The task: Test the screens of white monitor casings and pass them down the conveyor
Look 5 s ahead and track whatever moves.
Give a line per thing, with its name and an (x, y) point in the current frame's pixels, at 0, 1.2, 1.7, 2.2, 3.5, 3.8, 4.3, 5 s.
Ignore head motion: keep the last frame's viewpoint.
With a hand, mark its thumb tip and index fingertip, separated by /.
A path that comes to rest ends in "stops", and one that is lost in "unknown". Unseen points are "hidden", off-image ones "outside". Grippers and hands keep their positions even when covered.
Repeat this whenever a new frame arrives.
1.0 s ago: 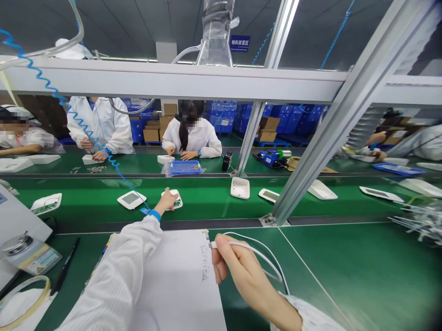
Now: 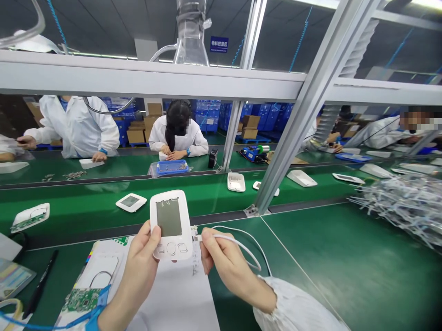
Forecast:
white monitor casing: (30, 218) (30, 218) (30, 218) (30, 218) hidden (132, 234) (121, 265) (121, 265)
white power cable: (244, 247) (240, 234) (241, 235) (242, 235) (237, 230) (239, 230) (239, 237) (238, 239)
left hand: (169, 224)/(167, 222) (177, 251)/(166, 238) (175, 253)/(164, 241) (176, 252)/(164, 242) unknown
right hand: (203, 229)/(208, 270) (186, 242)/(194, 243) (185, 242)/(193, 244) (186, 240)/(194, 243) (189, 236)/(194, 245) (189, 237)/(196, 244) (186, 239)/(196, 242) (182, 242)/(190, 246)

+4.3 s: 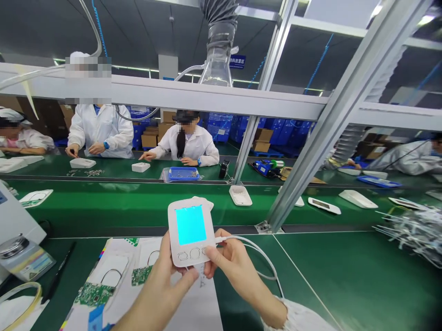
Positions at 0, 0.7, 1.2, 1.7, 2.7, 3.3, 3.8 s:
white monitor casing: (191, 232) (188, 234) (187, 233) (188, 233) (188, 232) (150, 205) (174, 196)
white monitor casing: (146, 262) (146, 262) (146, 262) (146, 262) (146, 262) (146, 262) (179, 228)
left hand: (196, 261)/(187, 231) (190, 250)/(183, 237) (187, 249)/(181, 238) (187, 248)/(180, 237) (184, 248)/(182, 240) (154, 216)/(156, 213) (176, 229)/(172, 236)
right hand: (205, 243)/(212, 248) (201, 246)/(206, 252) (204, 243)/(204, 253) (204, 243)/(208, 253) (205, 241)/(206, 251) (219, 230)/(218, 264) (217, 231)/(217, 266)

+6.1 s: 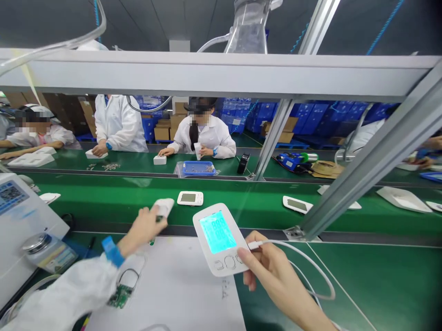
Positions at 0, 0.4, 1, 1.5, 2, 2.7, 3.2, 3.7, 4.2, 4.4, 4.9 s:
white monitor casing: (221, 240) (224, 254) (213, 246) (213, 248) (213, 250) (214, 252) (215, 253) (210, 253) (212, 255) stops
white monitor casing: (162, 210) (171, 264) (158, 274) stops
white power cable: (304, 256) (318, 269) (306, 275) (302, 277) (304, 278) (304, 277) (307, 282) stops
left hand: (168, 215)/(166, 208) (176, 266)/(176, 243) (210, 264)/(195, 231) (216, 270)/(198, 236) (218, 272)/(199, 239) (218, 276)/(200, 242) (219, 275)/(200, 243) (210, 261)/(196, 242) (211, 266)/(198, 247) (212, 265)/(198, 246) (204, 263)/(196, 237)
right hand: (237, 246)/(242, 259) (241, 254)/(247, 265) (227, 264)/(233, 261) (224, 263)/(231, 264) (223, 265)/(232, 264) (223, 264)/(234, 265) (221, 266)/(238, 267) (226, 265)/(230, 271) (227, 266)/(231, 272) (227, 266)/(232, 271) (230, 263)/(236, 267)

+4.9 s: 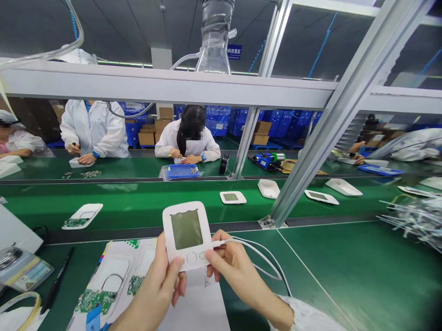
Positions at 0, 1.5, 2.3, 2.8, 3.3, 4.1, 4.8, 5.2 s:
white monitor casing: (188, 236) (180, 201) stops
white monitor casing: (141, 268) (185, 228) (188, 236) (199, 226) (194, 233) (189, 237) stops
white monitor casing: (83, 216) (83, 216) (83, 216) (83, 216) (153, 227) (144, 266) stops
white power cable: (261, 254) (264, 261) (258, 269) (268, 244) (268, 247) (263, 253) stops
left hand: (183, 251)/(178, 232) (182, 238)/(177, 220) (194, 257)/(177, 228) (156, 220)/(152, 218) (156, 238)/(153, 226) (195, 255)/(174, 224) (193, 255)/(177, 228) (193, 257)/(179, 231)
right hand: (205, 247)/(212, 252) (219, 237)/(224, 281) (216, 239)/(218, 272) (213, 236)/(217, 247) (212, 241)/(217, 249) (207, 249)/(210, 251) stops

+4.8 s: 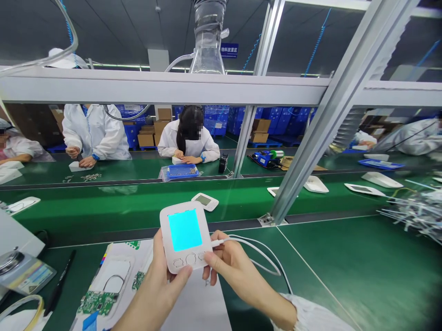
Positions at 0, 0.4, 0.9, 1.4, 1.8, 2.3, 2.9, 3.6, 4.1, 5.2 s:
white monitor casing: (186, 236) (186, 237) (185, 239) (186, 240) (186, 240) (184, 239) (184, 240) (186, 238) (182, 235) (178, 200)
white monitor casing: (143, 267) (143, 267) (143, 267) (143, 267) (143, 267) (143, 267) (143, 267) (143, 267) (143, 267) (180, 235)
white power cable: (260, 251) (260, 251) (260, 251) (260, 251) (261, 253) (259, 255) (260, 253) (261, 253) (256, 260) (260, 259)
left hand: (191, 255)/(175, 229) (190, 256)/(177, 231) (189, 258)/(173, 231) (191, 260)/(176, 233) (191, 262)/(175, 233) (186, 251)/(174, 232) (188, 255)/(175, 234) (178, 252)/(173, 230) (176, 235)/(176, 225) (174, 238)/(170, 226)
right hand: (202, 250)/(206, 251) (201, 250)/(206, 253) (199, 252)/(206, 254) (197, 252)/(207, 254) (197, 254)/(210, 257) (198, 254)/(205, 257) (202, 250)/(205, 257) (202, 247)/(208, 255) (214, 236)/(213, 271) (215, 237)/(217, 272)

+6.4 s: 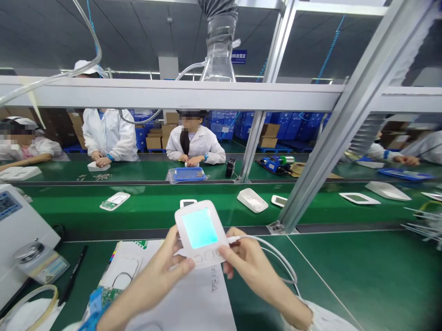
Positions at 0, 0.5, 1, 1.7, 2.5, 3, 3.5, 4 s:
white monitor casing: (202, 234) (206, 247) (205, 244) (202, 234) (197, 236) stops
white monitor casing: (115, 200) (123, 198) (154, 215) (154, 267) stops
white power cable: (276, 250) (266, 243) (268, 242) (276, 253) (271, 253) (272, 254) (275, 251) (274, 255)
left hand: (193, 253)/(191, 222) (132, 198)/(129, 195) (154, 223)/(150, 218) (209, 257)/(193, 231) (201, 257)/(190, 237) (201, 260)/(190, 236) (203, 259)/(191, 239) (202, 256)/(193, 238)
right hand: (216, 243)/(224, 252) (217, 241)/(224, 255) (217, 240)/(225, 254) (220, 239)/(223, 250) (210, 250)/(216, 254) (209, 249)/(215, 254) (209, 249)/(221, 256) (209, 250)/(216, 257)

